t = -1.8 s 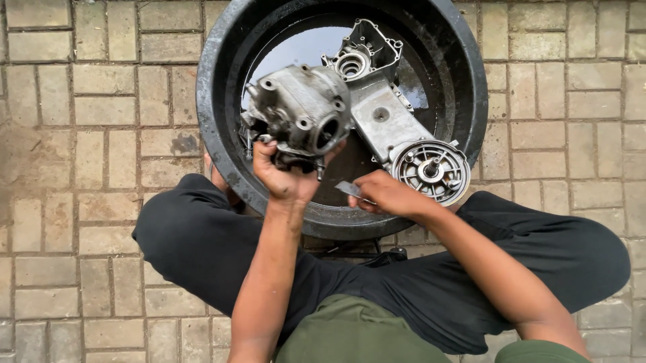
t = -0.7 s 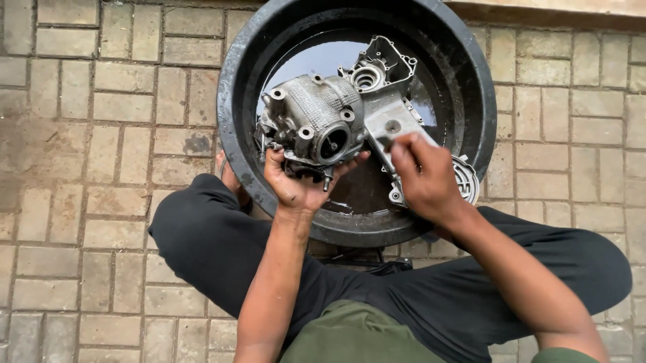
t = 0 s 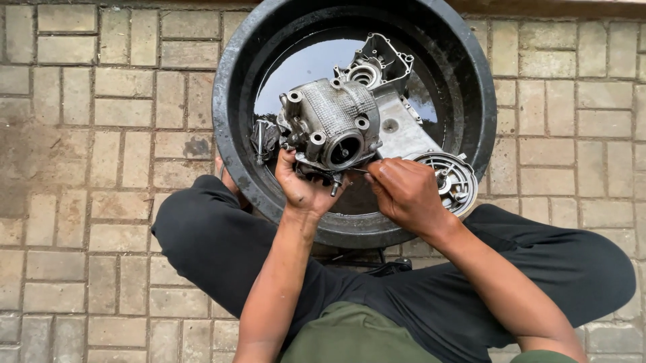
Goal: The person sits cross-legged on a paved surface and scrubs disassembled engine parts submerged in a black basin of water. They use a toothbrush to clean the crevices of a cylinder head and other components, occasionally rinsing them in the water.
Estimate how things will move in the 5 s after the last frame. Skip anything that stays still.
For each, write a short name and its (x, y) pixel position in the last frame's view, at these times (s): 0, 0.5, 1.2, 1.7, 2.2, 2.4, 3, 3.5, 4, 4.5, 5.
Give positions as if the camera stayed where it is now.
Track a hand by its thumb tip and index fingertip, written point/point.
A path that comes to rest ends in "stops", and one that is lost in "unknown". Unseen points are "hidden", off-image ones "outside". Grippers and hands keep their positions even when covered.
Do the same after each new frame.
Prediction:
grey metal cylinder head: (327, 126) (332, 133) (335, 135) (335, 137) (337, 137) (337, 137) (337, 138) (338, 138) (342, 141) (342, 140) (333, 138)
small flat grey scraper blade: (360, 170) (359, 174) (354, 179) (355, 178) (361, 178) (360, 178) (358, 178) (361, 178) (364, 183) (362, 182) (354, 187)
left hand: (298, 153)/(321, 134) (303, 156)/(319, 135) (309, 156)/(322, 134) (312, 157)/(326, 135) (314, 158)/(327, 134) (312, 158)/(326, 135) (315, 157)/(328, 134) (314, 156)/(329, 135) (317, 159)/(333, 137) (317, 157)/(333, 134) (307, 157)/(330, 130)
right hand: (369, 175)/(368, 178) (364, 180)/(363, 188) (362, 185)/(358, 188) (362, 181)/(356, 187) (368, 184)/(364, 187) (368, 184)/(365, 188) (364, 184)/(361, 190) (368, 184)/(364, 190) (372, 186)/(369, 193) (372, 187)/(373, 197) (363, 191)/(363, 206)

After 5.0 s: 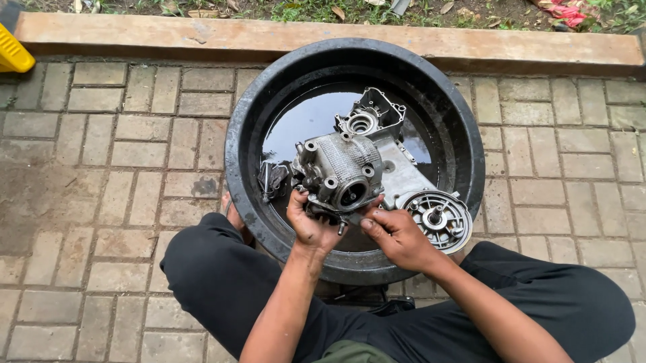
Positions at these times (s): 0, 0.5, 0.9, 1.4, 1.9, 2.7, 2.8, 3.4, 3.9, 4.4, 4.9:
grey metal cylinder head: (337, 174) (336, 174) (324, 171) (326, 173) (328, 173) (323, 172) (318, 170) (319, 174) (317, 182) stops
small flat grey scraper blade: (356, 219) (366, 215) (388, 192) (385, 193) (381, 197) (384, 191) (381, 193) (365, 175) (348, 156) (339, 192) (338, 191)
left hand: (313, 191)/(334, 168) (311, 194)/(327, 174) (303, 196)/(317, 171) (300, 199)/(310, 182) (302, 199)/(313, 183) (298, 197)/(306, 179) (294, 197)/(302, 179) (306, 194)/(314, 170) (309, 195)/(317, 184) (323, 200)/(312, 188) (316, 199)/(291, 176)
right hand: (365, 223)/(365, 237) (370, 219)/(366, 237) (390, 204)/(375, 209) (386, 206)/(371, 212) (382, 209)/(369, 216) (389, 200)/(374, 206) (383, 203)/(368, 205) (337, 225)/(343, 231) (386, 168)/(373, 172) (366, 210)/(355, 198) (362, 215)/(352, 200)

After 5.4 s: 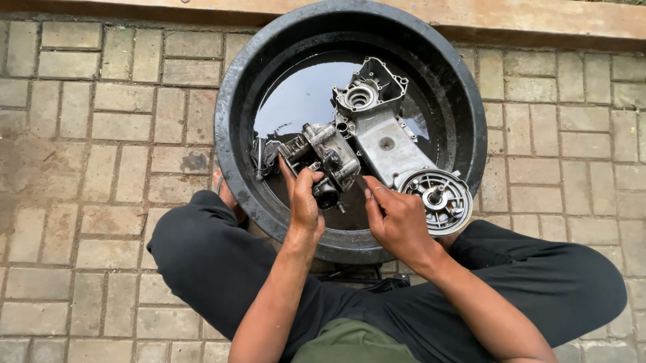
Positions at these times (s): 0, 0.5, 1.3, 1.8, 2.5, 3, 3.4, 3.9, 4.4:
grey metal cylinder head: (321, 163) (312, 161) (234, 170) (241, 170) (240, 170) (249, 164) (264, 165) (320, 120) (329, 150)
small flat grey scraper blade: (361, 184) (363, 168) (276, 130) (308, 126) (313, 132) (313, 132) (313, 132) hidden hidden
white-handled toothbrush: (259, 157) (259, 157) hidden hidden hidden hidden (294, 130) (450, 135) (450, 166)
left hand: (314, 180)/(285, 155) (307, 171)/(289, 152) (217, 178)/(232, 169) (226, 176)/(242, 168) (223, 177)/(239, 169) (232, 171)/(248, 164) (248, 169)/(267, 165) (301, 118)/(322, 124) (310, 152)/(327, 152)
right hand: (370, 193)/(361, 180) (372, 176)/(366, 174) (285, 143)/(284, 146) (322, 141)/(324, 140) (298, 150)/(301, 150) (271, 143)/(273, 142) (286, 142)/(288, 143) (418, 124)/(427, 117) (412, 170)/(413, 165)

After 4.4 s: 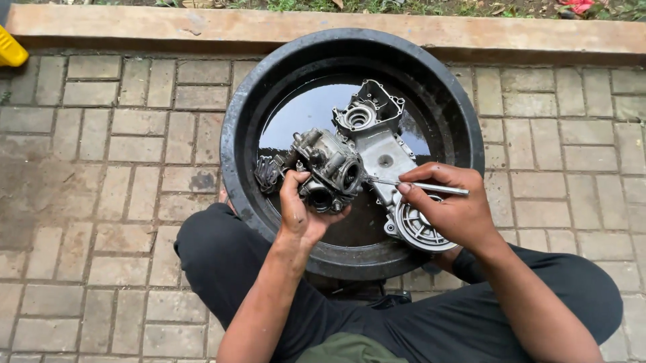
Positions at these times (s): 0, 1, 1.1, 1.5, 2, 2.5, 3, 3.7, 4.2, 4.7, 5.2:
grey metal cylinder head: (325, 169) (314, 174) (313, 171) (310, 172) (303, 174) (295, 175) (293, 176) (294, 175) (294, 175) (301, 177) (294, 174)
white-handled toothbrush: (416, 186) (364, 203) (355, 212) (363, 200) (352, 208) (350, 209) (343, 234) (333, 223) (335, 205) (359, 190) (358, 190)
left hand: (306, 171)/(324, 171) (314, 183)/(302, 178) (310, 180)/(297, 175) (309, 183)/(289, 172) (305, 187)/(288, 177) (292, 196)/(276, 182) (293, 197)/(281, 185) (292, 189)/(279, 180) (295, 188)/(281, 181) (297, 189)/(298, 183) (288, 186)/(301, 185)
right hand: (400, 187)/(401, 182) (364, 205)/(369, 210) (359, 211)/(365, 220) (365, 197)/(375, 207) (353, 209)/(362, 217) (350, 212)/(354, 211) (345, 236)/(347, 235) (335, 231)/(334, 234) (331, 213)/(332, 215) (370, 192)/(371, 197) (377, 189)/(391, 206)

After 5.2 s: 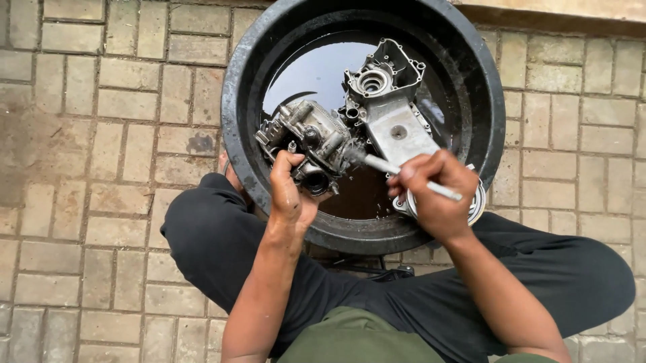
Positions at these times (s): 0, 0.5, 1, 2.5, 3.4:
white-handled toothbrush: (404, 174) (381, 184) (378, 181) (362, 208) (366, 200)
left hand: (299, 157)/(312, 155) (305, 158)/(284, 147) (301, 160)/(282, 148) (310, 150)/(315, 158) (319, 147)/(291, 152)
right hand: (402, 166)/(415, 186) (381, 177)/(394, 203) (386, 183)/(395, 201) (354, 193)/(343, 183) (354, 184)/(345, 182)

